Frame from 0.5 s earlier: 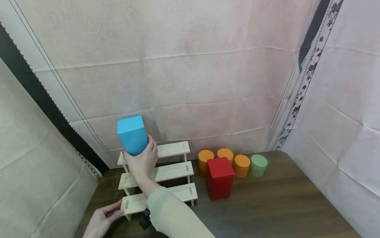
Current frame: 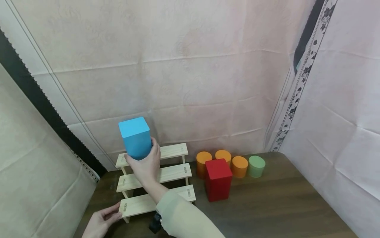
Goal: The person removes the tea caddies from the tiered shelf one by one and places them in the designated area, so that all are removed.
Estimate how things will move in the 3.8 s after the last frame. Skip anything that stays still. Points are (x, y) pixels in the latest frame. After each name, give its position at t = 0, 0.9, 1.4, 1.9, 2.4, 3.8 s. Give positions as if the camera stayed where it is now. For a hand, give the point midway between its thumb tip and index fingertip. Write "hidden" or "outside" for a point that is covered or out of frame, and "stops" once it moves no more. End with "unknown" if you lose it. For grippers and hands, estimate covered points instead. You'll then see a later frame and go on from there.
blue rectangular tea caddy: (136, 138) (179, 130) (213, 129) (247, 135) (270, 154) (250, 177)
right hand: (137, 143) (180, 135) (215, 135) (247, 143) (270, 161) (253, 181)

